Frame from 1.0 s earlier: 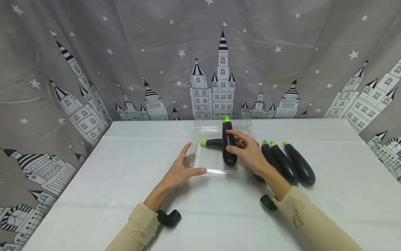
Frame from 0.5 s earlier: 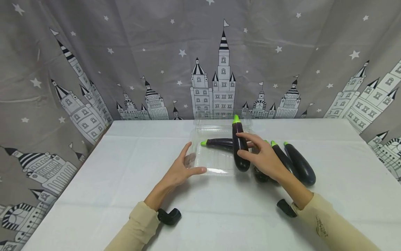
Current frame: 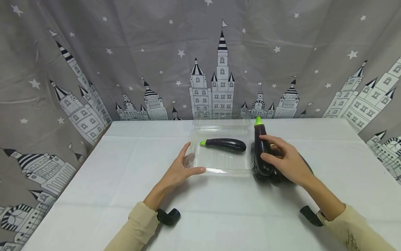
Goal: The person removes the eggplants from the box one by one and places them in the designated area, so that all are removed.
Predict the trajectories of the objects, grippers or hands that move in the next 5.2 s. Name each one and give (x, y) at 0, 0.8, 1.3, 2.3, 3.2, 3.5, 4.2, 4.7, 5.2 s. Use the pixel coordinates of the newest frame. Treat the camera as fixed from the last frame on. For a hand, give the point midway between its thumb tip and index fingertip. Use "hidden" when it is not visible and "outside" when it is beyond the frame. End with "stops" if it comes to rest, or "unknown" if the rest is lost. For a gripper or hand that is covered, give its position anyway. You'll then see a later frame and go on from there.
dark purple eggplant with green stem: (263, 147) (298, 152) (312, 157) (318, 164) stops
right hand: (253, 144) (287, 147) (301, 150) (306, 158) (305, 160) (306, 162) (307, 159) (311, 153) (300, 150)

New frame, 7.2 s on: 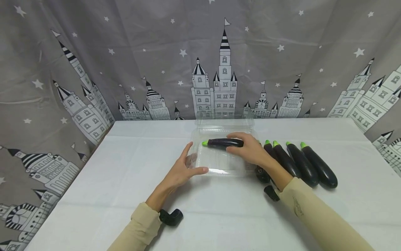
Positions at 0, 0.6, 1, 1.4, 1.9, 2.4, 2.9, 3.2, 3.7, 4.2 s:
dark purple eggplant with green stem: (226, 143) (221, 150) (222, 153) (221, 154) (221, 153) (222, 148) (225, 143) (228, 139) (245, 141) (279, 147)
right hand: (219, 142) (216, 146) (213, 153) (213, 155) (213, 154) (215, 151) (216, 144) (220, 140) (236, 142) (272, 147)

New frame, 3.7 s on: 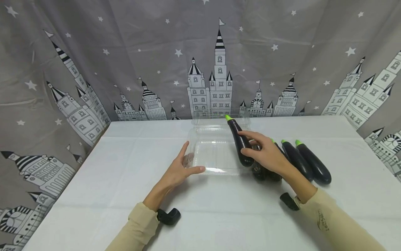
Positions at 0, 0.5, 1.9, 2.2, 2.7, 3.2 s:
dark purple eggplant with green stem: (241, 140) (275, 145) (332, 159) (332, 160) (327, 161) (326, 162)
right hand: (232, 140) (267, 145) (323, 155) (322, 157) stops

